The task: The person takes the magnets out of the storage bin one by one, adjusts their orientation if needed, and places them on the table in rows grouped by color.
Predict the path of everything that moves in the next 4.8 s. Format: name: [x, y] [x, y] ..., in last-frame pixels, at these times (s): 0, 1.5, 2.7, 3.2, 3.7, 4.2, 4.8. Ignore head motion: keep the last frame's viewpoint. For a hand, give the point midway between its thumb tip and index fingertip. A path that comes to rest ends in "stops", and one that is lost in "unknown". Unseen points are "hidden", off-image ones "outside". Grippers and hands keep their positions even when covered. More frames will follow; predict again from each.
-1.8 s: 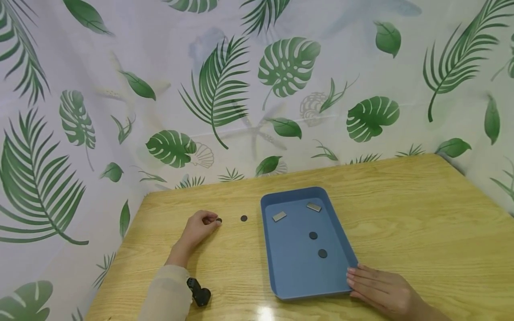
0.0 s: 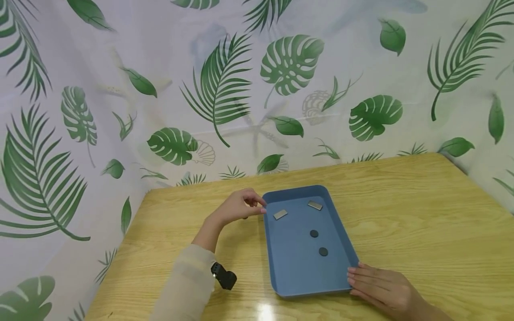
dark round magnet: [314, 234] [314, 234] [315, 234] [315, 232] [315, 226] [316, 219] [308, 220]
left hand: [273, 204] [320, 216] [319, 228] [318, 226] [318, 222] [320, 216] [312, 215]

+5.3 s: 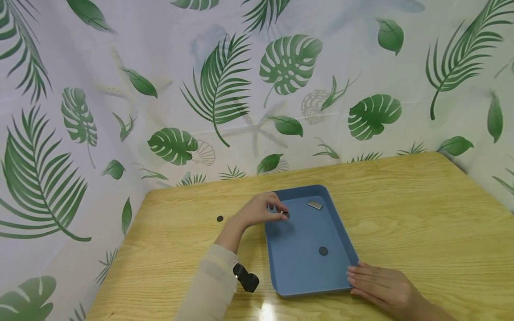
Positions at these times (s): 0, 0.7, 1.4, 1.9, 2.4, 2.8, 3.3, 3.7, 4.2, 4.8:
dark round magnet: [287, 215] [259, 218] [247, 230] [247, 234] stops
left hand: [293, 212] [269, 215] [258, 225] [257, 229] [258, 229] [262, 229] [274, 227] [288, 218] [303, 212] [325, 218]

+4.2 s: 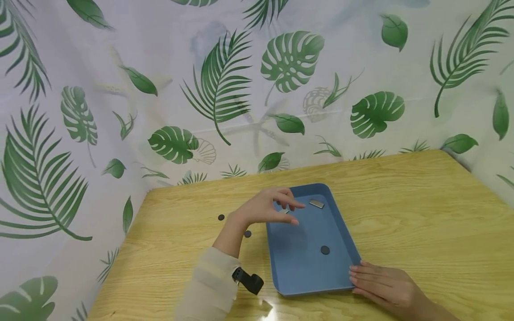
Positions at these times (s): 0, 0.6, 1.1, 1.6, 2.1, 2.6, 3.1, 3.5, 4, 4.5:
dark round magnet: [325, 250] [325, 250] [325, 250] [325, 250] [326, 252] [325, 251] [327, 249] [326, 249] [328, 242] [328, 235]
left hand: [305, 212] [327, 217] [330, 230] [329, 242] [329, 244] [328, 244] [329, 242] [329, 241] [330, 236] [330, 228]

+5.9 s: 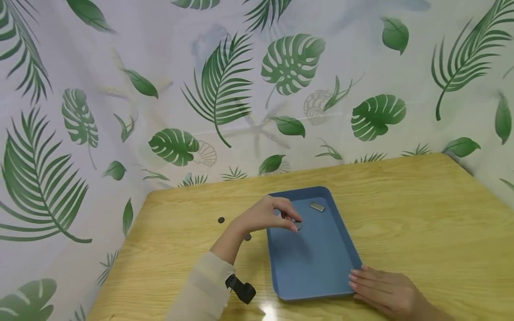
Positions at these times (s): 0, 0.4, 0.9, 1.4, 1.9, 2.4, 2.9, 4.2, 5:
dark round magnet: [298, 226] [276, 220] [253, 220] [225, 222] [214, 225] [215, 235] [220, 241] stops
left hand: [303, 221] [283, 215] [263, 214] [237, 216] [228, 219] [229, 228] [233, 235] [233, 226] [257, 205]

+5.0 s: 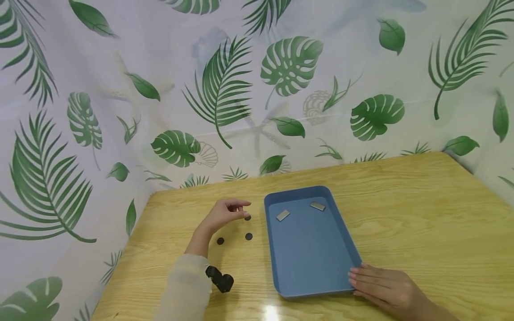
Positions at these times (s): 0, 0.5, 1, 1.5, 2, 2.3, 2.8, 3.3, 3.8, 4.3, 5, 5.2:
silver rectangular magnet: [283, 215] [283, 215] [283, 215] [284, 214] [292, 223] [293, 225] [299, 230] [298, 226] [295, 229] [292, 230] stops
left hand: [257, 205] [278, 200] [292, 201] [290, 212] [295, 221] [295, 224] [300, 225] [304, 221] [299, 224] [296, 226] stops

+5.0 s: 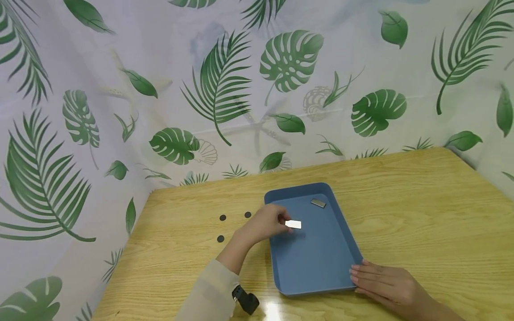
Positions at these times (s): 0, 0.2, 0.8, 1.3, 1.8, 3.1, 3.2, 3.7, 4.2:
silver rectangular magnet: [293, 224] [291, 226] [267, 237] [251, 255] [252, 265] stops
left hand: [297, 222] [294, 225] [274, 235] [259, 250] [260, 260] [258, 258] [258, 258] [264, 253] [277, 245]

